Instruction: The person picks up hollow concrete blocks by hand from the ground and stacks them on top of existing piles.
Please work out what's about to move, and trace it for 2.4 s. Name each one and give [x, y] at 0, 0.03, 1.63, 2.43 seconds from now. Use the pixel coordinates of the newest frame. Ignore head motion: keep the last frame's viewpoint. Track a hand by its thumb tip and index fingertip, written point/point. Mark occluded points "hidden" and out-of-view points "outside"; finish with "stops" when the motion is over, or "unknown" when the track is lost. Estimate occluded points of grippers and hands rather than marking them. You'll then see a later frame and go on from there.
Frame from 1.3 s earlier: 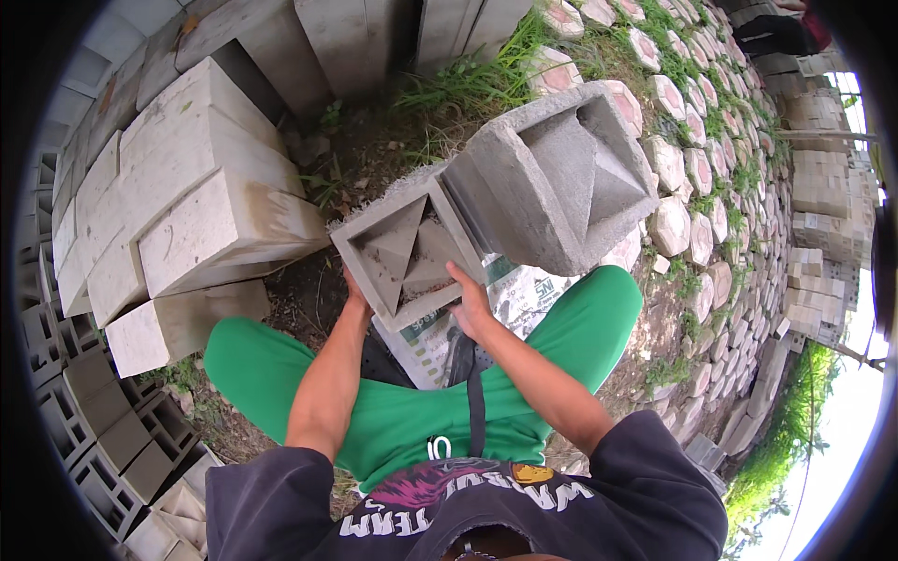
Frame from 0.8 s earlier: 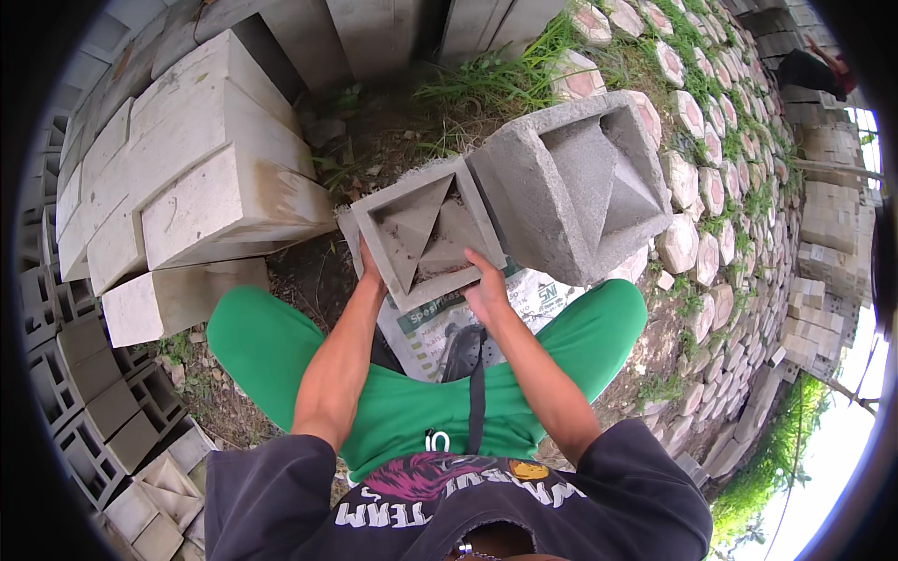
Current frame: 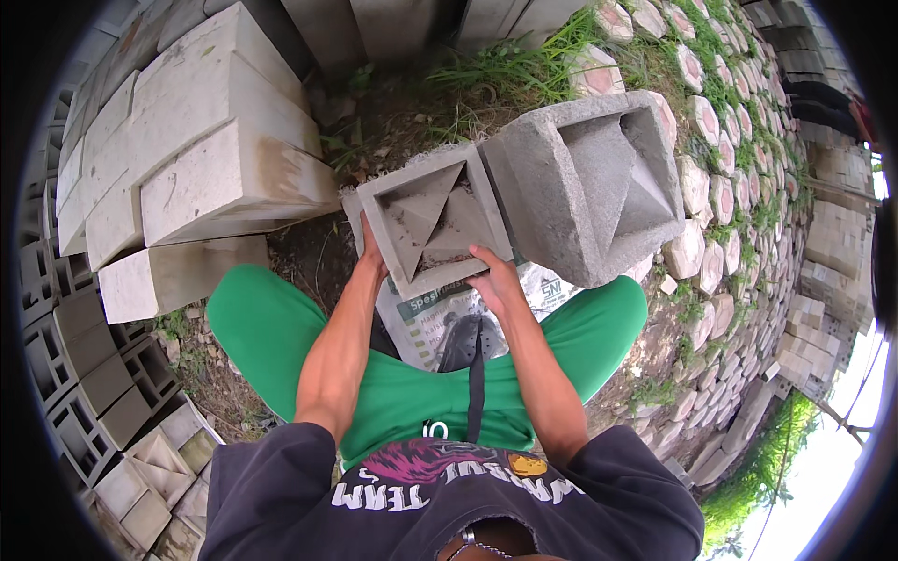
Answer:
left hand: [370, 202]/[404, 196] [370, 201]/[404, 196] [377, 357]/[399, 366] unknown
right hand: [475, 248]/[471, 240] [475, 248]/[471, 240] [457, 412]/[443, 416] [751, 528]/[734, 530]

